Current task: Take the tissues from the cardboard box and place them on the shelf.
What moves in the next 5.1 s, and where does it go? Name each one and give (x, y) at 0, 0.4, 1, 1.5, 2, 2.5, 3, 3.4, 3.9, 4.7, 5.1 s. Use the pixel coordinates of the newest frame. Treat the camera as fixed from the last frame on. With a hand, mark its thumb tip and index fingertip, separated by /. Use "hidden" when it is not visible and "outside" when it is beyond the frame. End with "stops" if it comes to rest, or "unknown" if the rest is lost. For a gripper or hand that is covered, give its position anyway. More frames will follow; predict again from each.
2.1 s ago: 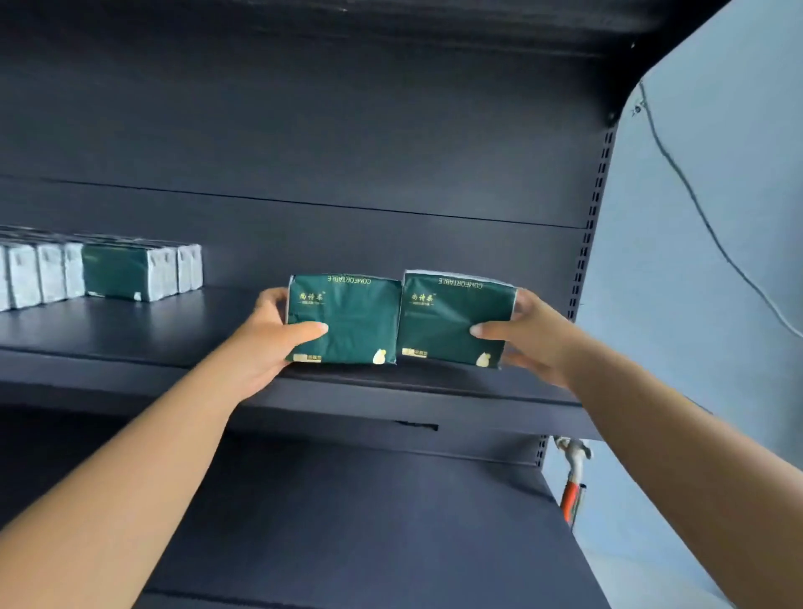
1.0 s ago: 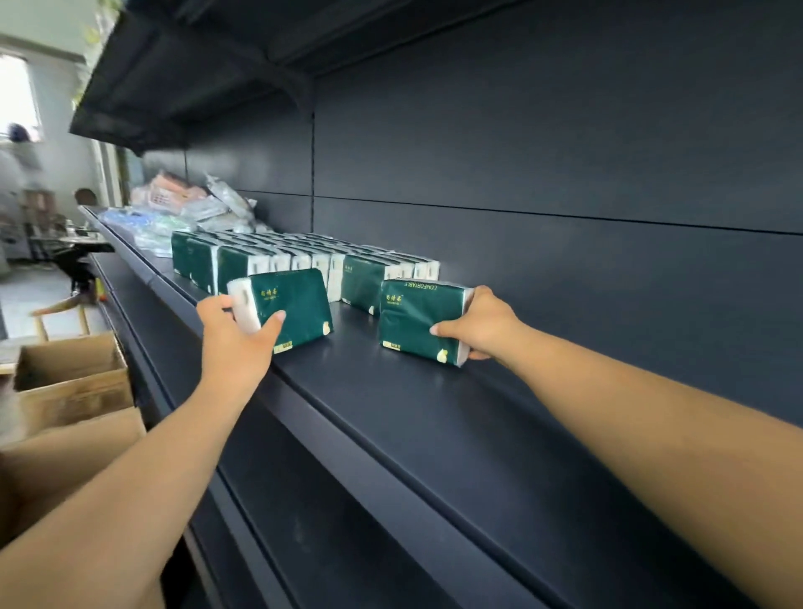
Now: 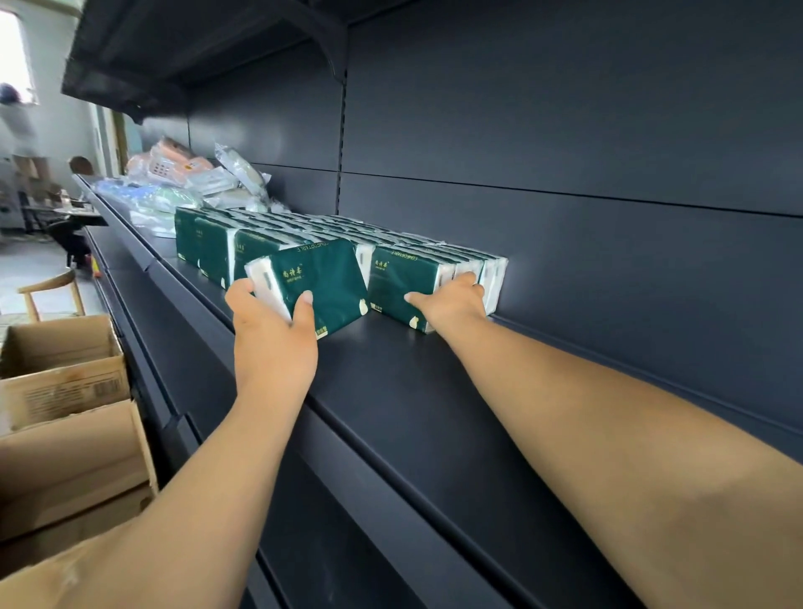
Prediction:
green tissue pack: (408, 288) (438, 295) (438, 295) (438, 295) (438, 295) (438, 295) (438, 295) hidden hidden hidden hidden
green tissue pack: (314, 289) (358, 298) (421, 311) (378, 291) (384, 294) (384, 294) (384, 294) hidden hidden hidden hidden
left hand: (300, 288)/(257, 283) (317, 287)/(313, 265) (310, 355)/(331, 352) (304, 363)/(329, 354) (298, 379)/(320, 367) unknown
right hand: (408, 291)/(459, 282) (373, 235)/(389, 250) (424, 291)/(450, 266) (388, 274)/(417, 250) (423, 298)/(447, 325) unknown

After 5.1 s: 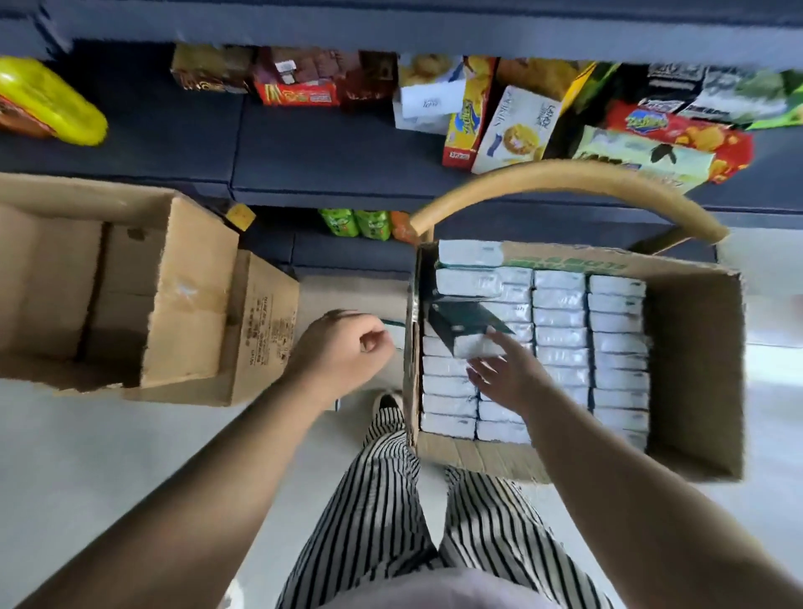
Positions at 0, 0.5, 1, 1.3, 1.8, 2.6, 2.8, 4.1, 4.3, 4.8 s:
green tissue pack: (468, 326) (486, 359) (570, 382) (598, 386) (612, 397) (686, 424) outside hidden hidden hidden
green tissue pack: (468, 283) (468, 283) (481, 304) (487, 350) (493, 352) (562, 410) (662, 389) hidden hidden hidden
left hand: (388, 332)/(377, 344) (442, 297)/(440, 285) (470, 318)/(455, 309) (507, 378)/(491, 377) (485, 358)/(457, 350) (556, 415)/(537, 397) (650, 390)/(629, 373) unknown
right hand: (480, 332)/(478, 341) (509, 361)/(507, 367) (600, 384)/(583, 392) (633, 383)/(616, 388) (642, 389)/(639, 395) (751, 437)/(743, 440) outside unknown

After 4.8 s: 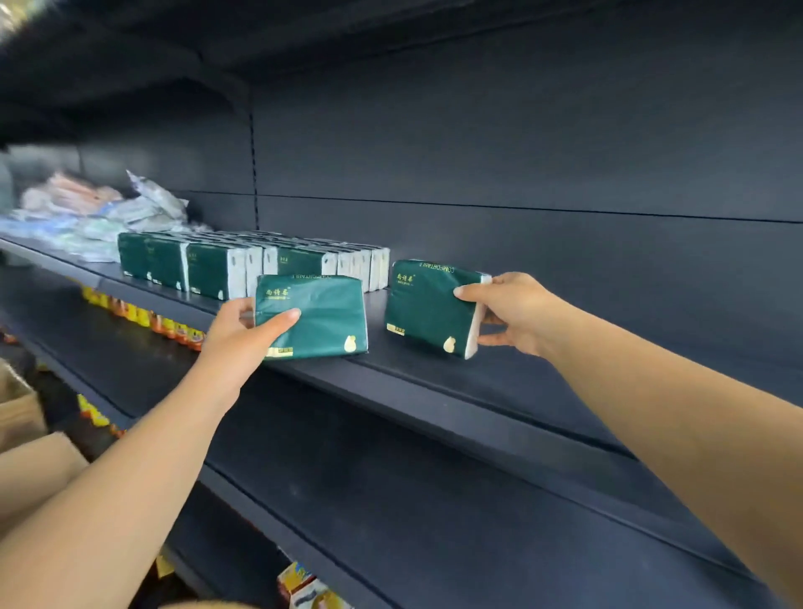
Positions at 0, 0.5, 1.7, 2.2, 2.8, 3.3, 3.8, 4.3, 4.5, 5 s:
green tissue pack: (434, 308) (350, 285) (301, 289) (301, 289) (301, 289) (301, 289) (301, 289) hidden hidden hidden
green tissue pack: (311, 316) (250, 297) (259, 296) (290, 283) (265, 278) (259, 289) (259, 289) hidden hidden hidden
left hand: (297, 306)/(277, 298) (250, 284)/(212, 287) (240, 288)/(244, 274) (255, 307)/(260, 304) (249, 291)/(251, 298) (234, 384)/(210, 413) unknown
right hand: (454, 293)/(465, 292) (357, 275)/(366, 276) (272, 246)/(283, 237) (294, 282)/(303, 261) (274, 268)/(289, 241) (288, 363)/(323, 369) outside outside outside outside

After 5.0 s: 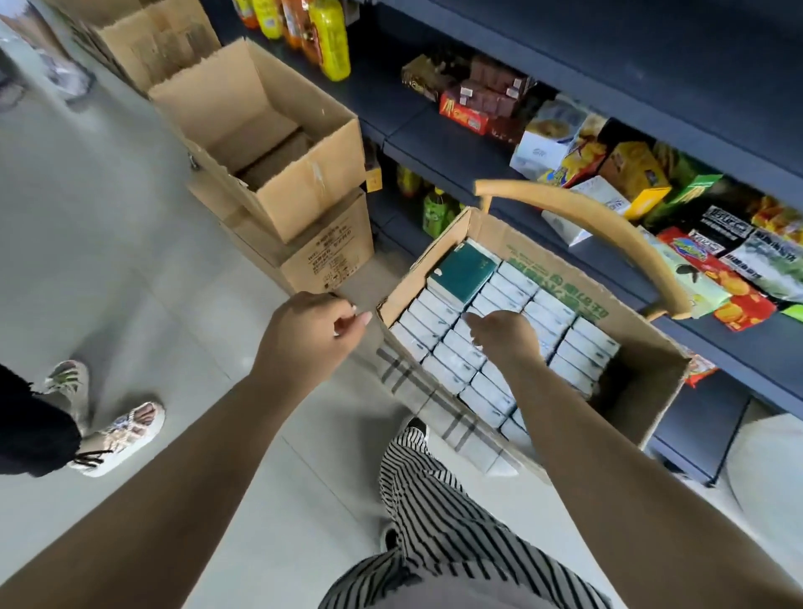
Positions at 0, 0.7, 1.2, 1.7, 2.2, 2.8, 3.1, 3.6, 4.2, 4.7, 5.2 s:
green tissue pack: (463, 272) (461, 271) (502, 295) (598, 457) (635, 471) (625, 459) (635, 451) (583, 350) (539, 354) (529, 352) outside
green tissue pack: hidden hidden hidden (542, 422) (533, 444) (524, 440) (553, 402) (489, 284) (477, 299) (485, 285) outside
left hand: (361, 309)/(335, 338) (399, 270)/(384, 286) (444, 258)/(426, 263) (538, 350)/(510, 347) (534, 433)/(524, 431) (520, 426)/(516, 425) (527, 379)/(533, 377) (470, 281)/(471, 281) (477, 283)/(479, 271) (491, 282)/(468, 277) outside
right hand: (467, 310)/(472, 342) (455, 280)/(458, 301) (511, 301)/(523, 313) (606, 474)/(612, 486) (646, 483)/(665, 501) (636, 472)/(658, 488) (658, 464)/(663, 481) (605, 358)/(600, 366) (558, 362)/(559, 363) (550, 359)/(551, 365) outside

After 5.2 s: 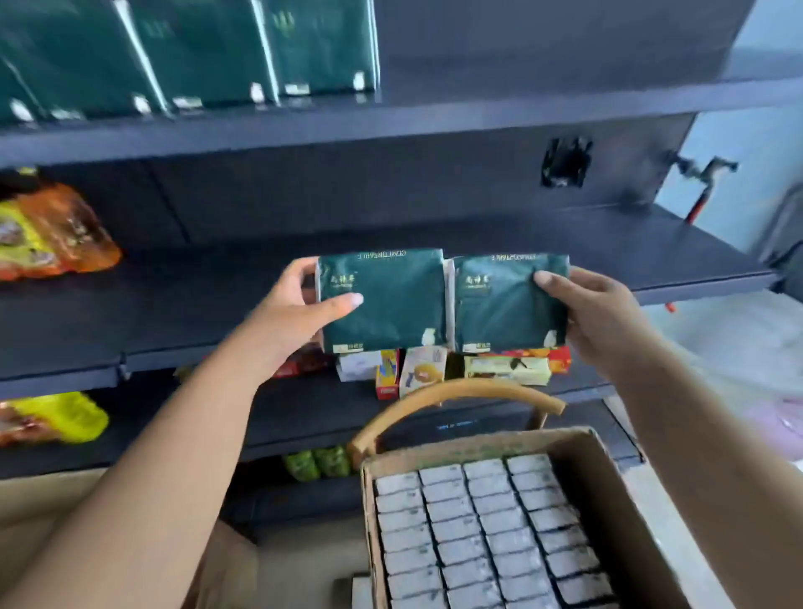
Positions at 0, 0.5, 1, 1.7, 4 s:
green tissue pack: (508, 303) (361, 67) (331, 39) (320, 33) (320, 33)
green tissue pack: (381, 301) (137, 110) (148, 135) (323, 51) (410, 23)
left hand: (363, 297)/(341, 265) (131, 124)/(98, 87) (129, 150)/(95, 117) (299, 83)/(284, 51) (453, 45)/(435, 84)
right hand: (532, 273)/(525, 279) (400, 35)/(385, 27) (345, 4)/(370, 10) (379, 42)/(373, 63) (416, 20)/(423, 25)

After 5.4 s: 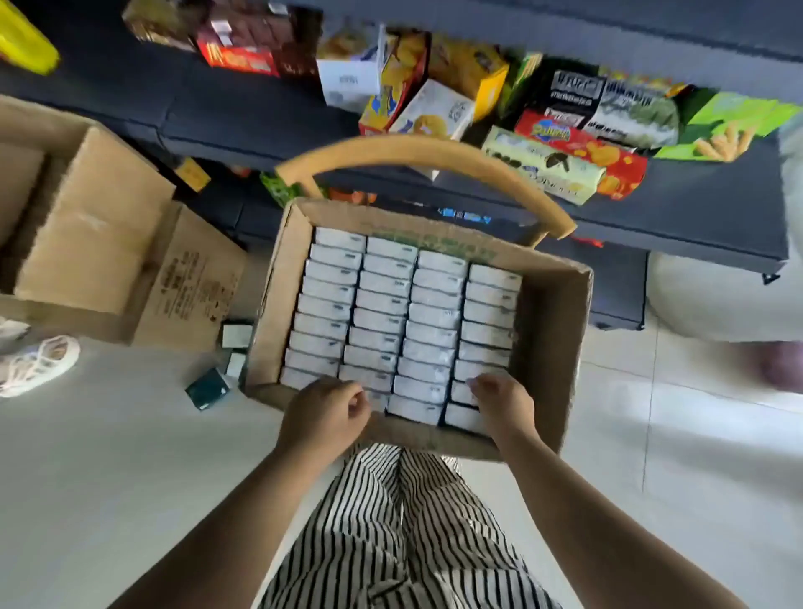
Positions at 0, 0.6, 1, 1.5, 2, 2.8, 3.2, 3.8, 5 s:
green tissue pack: (467, 419) (476, 426) (471, 427) (437, 381) (553, 366) (578, 370) (504, 321) (477, 342) outside
green tissue pack: (465, 394) (465, 394) (465, 394) (465, 394) (465, 394) (482, 398) (384, 308) (379, 315) outside
left hand: (360, 406)/(354, 414) (379, 412)/(364, 440) (405, 385)/(403, 402) (428, 367)/(421, 355) (456, 372)/(448, 375) (467, 382)/(465, 392) (363, 328)/(374, 335) (369, 316)/(362, 330) outside
right hand: (470, 377)/(470, 384) (480, 417)/(483, 413) (469, 417)/(471, 418) (476, 377)/(491, 362) (571, 380)/(565, 373) (595, 392)/(593, 387) (527, 329)/(519, 322) (498, 345)/(499, 341) outside

